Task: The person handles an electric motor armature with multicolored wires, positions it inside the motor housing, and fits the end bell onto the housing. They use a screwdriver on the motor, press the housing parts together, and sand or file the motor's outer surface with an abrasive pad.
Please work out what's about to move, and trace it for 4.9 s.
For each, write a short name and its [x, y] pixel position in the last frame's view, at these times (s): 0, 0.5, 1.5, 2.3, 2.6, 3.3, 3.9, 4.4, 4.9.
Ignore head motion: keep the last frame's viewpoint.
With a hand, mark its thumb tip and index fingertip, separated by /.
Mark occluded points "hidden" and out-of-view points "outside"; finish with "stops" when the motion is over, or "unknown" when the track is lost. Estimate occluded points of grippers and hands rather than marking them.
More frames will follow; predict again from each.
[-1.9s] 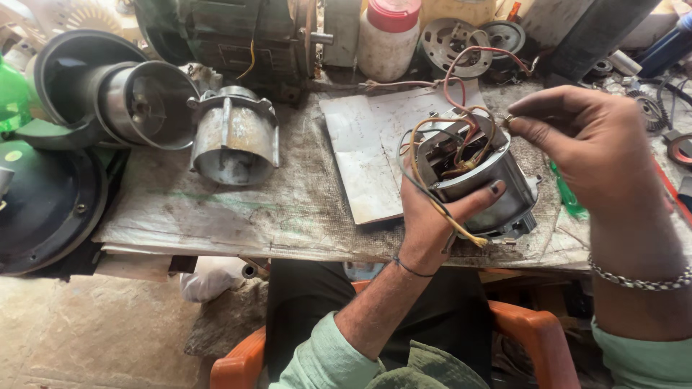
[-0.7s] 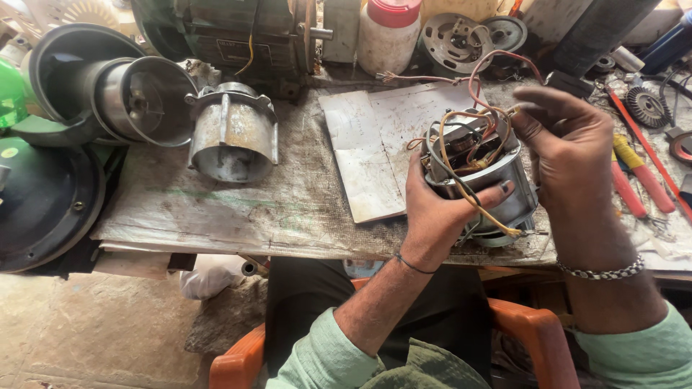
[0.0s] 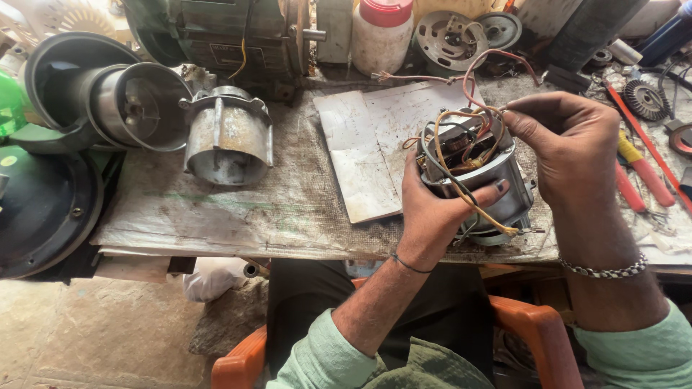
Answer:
left hand: [501, 190]/[454, 145] [507, 191]/[459, 143] [503, 189]/[455, 135] [504, 190]/[466, 132] [503, 190]/[471, 134] [496, 191]/[472, 139] stops
right hand: [508, 116]/[514, 104] [522, 115]/[525, 108] [512, 112]/[514, 111] [509, 115]/[507, 108] [515, 114]/[516, 113] [516, 117]/[517, 100] [507, 116]/[503, 108] stops

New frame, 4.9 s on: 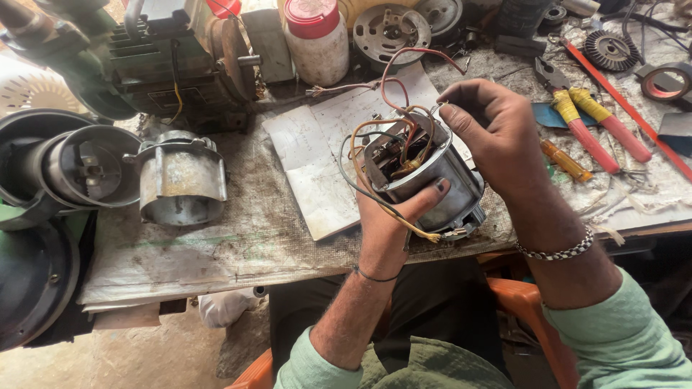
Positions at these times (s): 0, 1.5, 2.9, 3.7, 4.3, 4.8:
small carbon brush with spring: [438, 108] [438, 112] [449, 116] [444, 116] [452, 113] hidden
left hand: [444, 190]/[416, 142] [447, 193]/[412, 138] [456, 201]/[411, 145] [453, 199]/[410, 142] [446, 197]/[412, 146] [439, 194]/[407, 145]
right hand: [447, 111]/[444, 104] [446, 115]/[440, 112] [463, 116]/[451, 111] [457, 114]/[450, 112] [467, 105]/[465, 95] [541, 83]/[527, 71]

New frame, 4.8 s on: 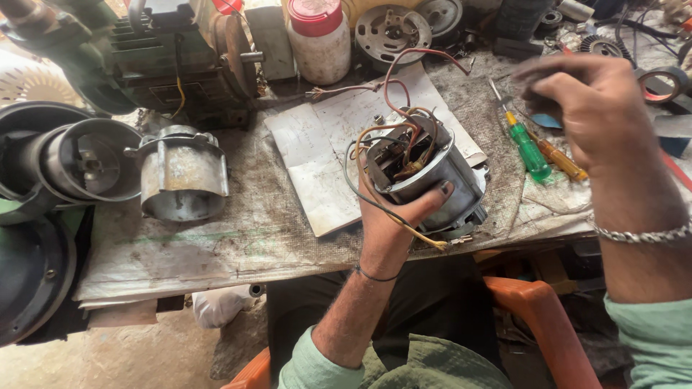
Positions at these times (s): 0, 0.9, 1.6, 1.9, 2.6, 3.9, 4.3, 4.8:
silver electric motor with colored wires: [427, 175] [342, 164] [354, 150] [364, 150] stops
dark sandpaper piece with blue backing: [547, 119] [547, 119] [464, 185] [455, 188] stops
small carbon brush with spring: hidden hidden hidden hidden [531, 174] [488, 190] [465, 198] [470, 205]
left hand: [443, 192]/[411, 143] [350, 150]/[315, 115] [359, 132]/[279, 111] [476, 249]/[473, 215] [485, 246]/[453, 194] [464, 235]/[450, 208] [475, 242]/[454, 217] [491, 254]/[455, 218]
right hand: [542, 84]/[529, 72] [550, 136]/[550, 124] [490, 161]/[484, 153] [498, 170]/[502, 161] [549, 172]/[537, 171] [482, 206]/[484, 186] [465, 214]/[470, 187] [470, 211]/[474, 190]

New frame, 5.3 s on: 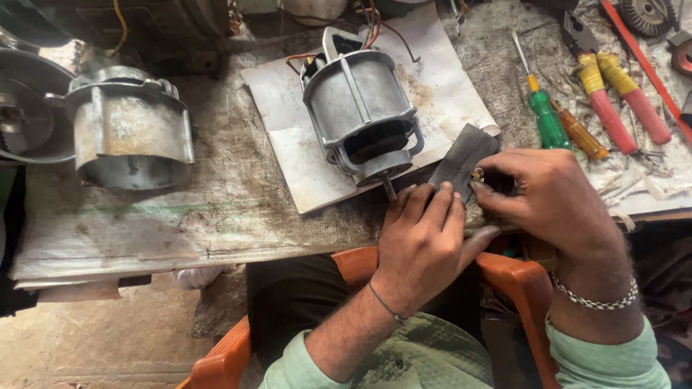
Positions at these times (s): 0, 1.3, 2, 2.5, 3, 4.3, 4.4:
dark sandpaper piece with blue backing: [463, 163] [461, 164] [461, 164] [460, 164] [460, 163] [484, 155] [498, 128]
small carbon brush with spring: [477, 177] [478, 172] [481, 164] [480, 169] [480, 162] [586, 128] [595, 127]
left hand: [488, 235]/[455, 197] [485, 232]/[453, 197] [486, 231]/[453, 197] [486, 230]/[452, 196] [479, 223]/[453, 196] [489, 186]/[472, 167] [507, 159]/[490, 136]
right hand: [476, 182]/[479, 168] [474, 186]/[479, 165] [477, 178]/[484, 161] [478, 182]/[485, 158] [481, 173]/[487, 152] [583, 138]/[582, 126] [590, 136]/[592, 123]

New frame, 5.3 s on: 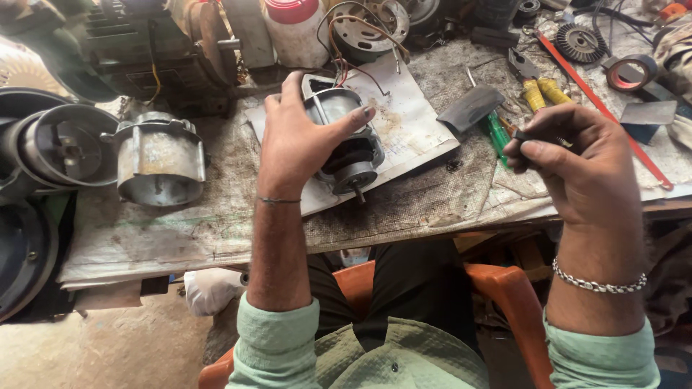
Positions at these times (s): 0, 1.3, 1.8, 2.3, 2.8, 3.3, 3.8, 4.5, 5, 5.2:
silver electric motor with colored wires: [337, 134] [329, 160] [322, 170] [345, 187] [347, 188] [348, 188] [354, 184] stops
small carbon brush with spring: [520, 136] [399, 176] [388, 183] [397, 146] [394, 143] [394, 142] [397, 136] stops
left hand: [372, 116]/[293, 71] [318, 171]/[280, 130] [313, 180]/[317, 151] [342, 217]/[344, 149] [343, 218]/[346, 148] [344, 215]/[347, 147] [349, 215]/[343, 165] [352, 210]/[346, 159] stops
right hand: [531, 145]/[536, 133] [410, 184]/[407, 172] [401, 198]/[402, 184] [408, 152]/[408, 137] [403, 149]/[406, 134] [401, 151]/[403, 137] [404, 141]/[410, 129] [398, 141]/[399, 125] [402, 140]/[405, 121] [400, 136]/[412, 108]

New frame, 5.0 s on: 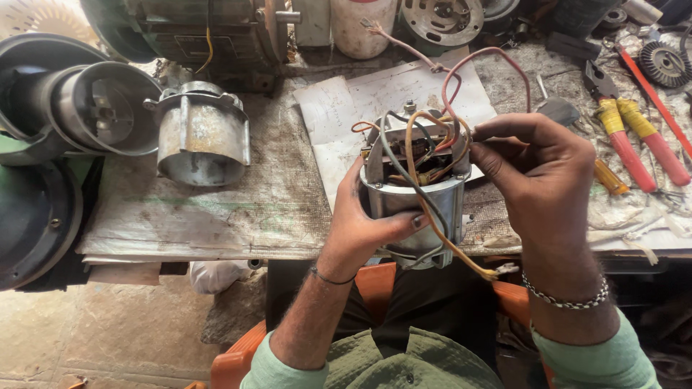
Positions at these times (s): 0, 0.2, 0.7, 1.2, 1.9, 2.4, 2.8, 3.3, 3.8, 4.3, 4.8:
silver electric motor with colored wires: [414, 186] [414, 186] [416, 187] [412, 187] [410, 191] [408, 192] [408, 193] [405, 195] [404, 194] [399, 191] [440, 162]
small carbon brush with spring: [472, 137] [472, 137] [476, 136] [477, 139] [464, 138] [463, 142] [461, 144] [457, 150] [459, 152] hidden hidden
left hand: [419, 220]/[405, 159] [419, 220]/[407, 156] [418, 224]/[406, 157] [414, 222]/[403, 157] [412, 228]/[400, 170] [411, 232]/[409, 171] [410, 235]/[407, 165] [408, 237]/[403, 159] [404, 237]/[398, 167] [394, 228]/[392, 153] [417, 235]/[416, 128]
right hand: [476, 148]/[484, 127] [474, 143]/[495, 114] [479, 138]/[529, 99] [483, 140]/[533, 110] [477, 147]/[518, 115] [472, 150]/[510, 117] [475, 148]/[490, 112] [470, 156]/[468, 112] [473, 155]/[478, 116] [474, 178]/[486, 123] [481, 201]/[443, 102]

